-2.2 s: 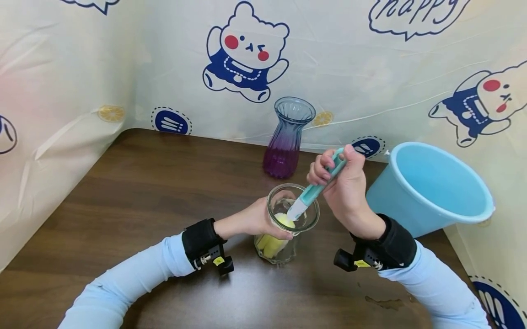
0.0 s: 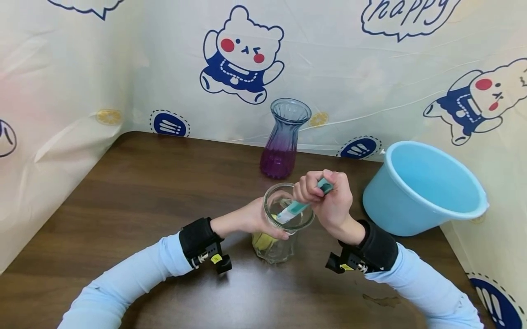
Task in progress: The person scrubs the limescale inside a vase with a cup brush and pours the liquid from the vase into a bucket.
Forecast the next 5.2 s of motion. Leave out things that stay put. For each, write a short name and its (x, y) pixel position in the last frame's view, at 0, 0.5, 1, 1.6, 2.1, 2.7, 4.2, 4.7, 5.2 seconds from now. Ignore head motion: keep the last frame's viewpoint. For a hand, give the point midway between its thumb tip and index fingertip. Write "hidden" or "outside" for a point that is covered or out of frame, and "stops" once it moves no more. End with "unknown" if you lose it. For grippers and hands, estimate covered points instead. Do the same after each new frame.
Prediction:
teal cup brush with yellow sponge head: (290, 212) (306, 200) (300, 205) (289, 213) (304, 201) (302, 189) (311, 168) (297, 188) (292, 200)
right hand: (316, 182) (349, 173) (323, 188) (297, 196) (336, 179) (312, 147) (326, 100) (303, 129) (294, 144)

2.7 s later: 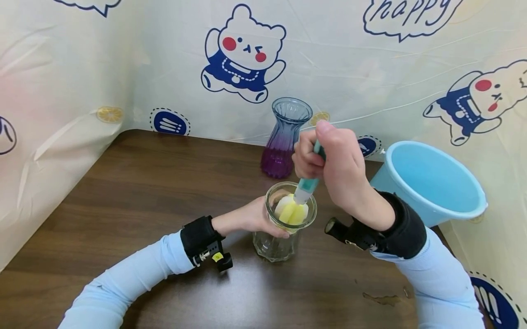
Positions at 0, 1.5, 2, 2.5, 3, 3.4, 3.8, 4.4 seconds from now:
teal cup brush with yellow sponge head: (306, 188) (315, 167) (300, 187) (295, 199) (316, 170) (323, 170) (304, 194) (303, 196)
right hand: (316, 147) (331, 100) (306, 128) (297, 144) (340, 107) (357, 106) (330, 141) (332, 145)

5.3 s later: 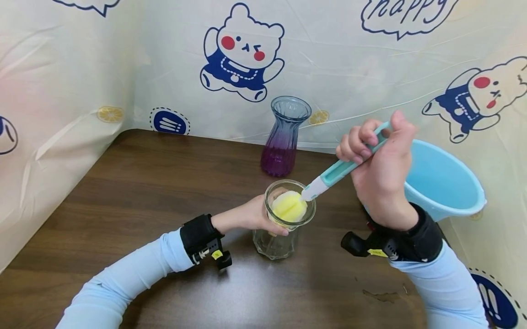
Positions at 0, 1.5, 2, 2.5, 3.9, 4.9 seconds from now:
teal cup brush with yellow sponge head: (327, 179) (324, 181) (294, 199) (298, 196) (290, 208) (300, 190)
right hand: (377, 129) (374, 134) (320, 159) (326, 157) (295, 191) (305, 160)

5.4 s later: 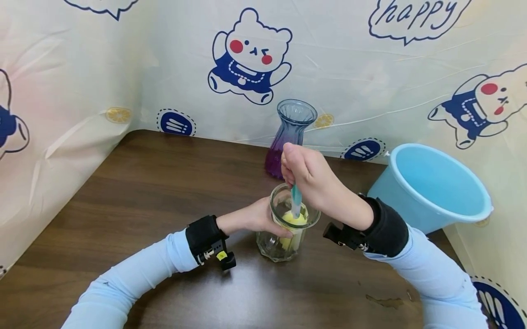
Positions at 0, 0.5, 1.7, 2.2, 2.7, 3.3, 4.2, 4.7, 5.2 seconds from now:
teal cup brush with yellow sponge head: (296, 203) (297, 205) (304, 189) (300, 198) (319, 172) (304, 191) (305, 193) (332, 177) (307, 193)
right hand: (281, 163) (284, 165) (304, 132) (299, 144) (340, 110) (326, 134) (328, 141) (376, 123) (339, 146)

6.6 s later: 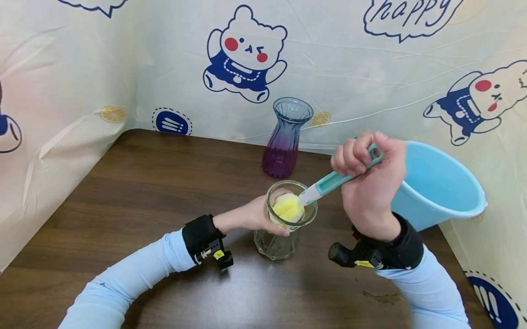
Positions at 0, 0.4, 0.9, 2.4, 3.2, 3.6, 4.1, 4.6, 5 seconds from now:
teal cup brush with yellow sponge head: (321, 187) (297, 200) (296, 200) (292, 208) (307, 194) (299, 197) (292, 200) (295, 193) (316, 174)
right hand: (364, 149) (324, 170) (318, 171) (298, 190) (330, 165) unknown

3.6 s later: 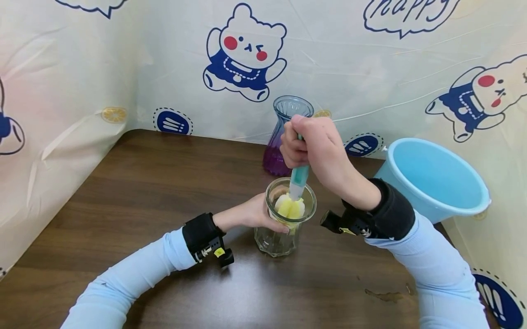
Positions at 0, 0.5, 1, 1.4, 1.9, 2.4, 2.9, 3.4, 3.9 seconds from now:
teal cup brush with yellow sponge head: (299, 196) (292, 199) (294, 191) (315, 171) (304, 189) (294, 201) (292, 203) (290, 205) (294, 207)

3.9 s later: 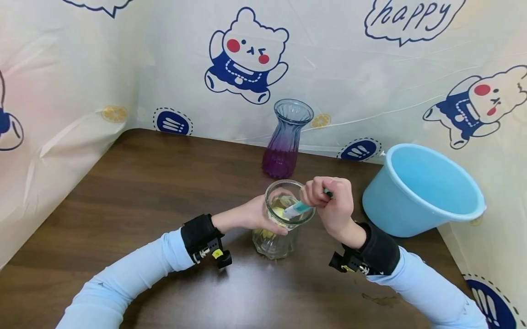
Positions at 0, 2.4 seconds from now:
teal cup brush with yellow sponge head: (295, 209) (412, 175)
right hand: (320, 187) (511, 150)

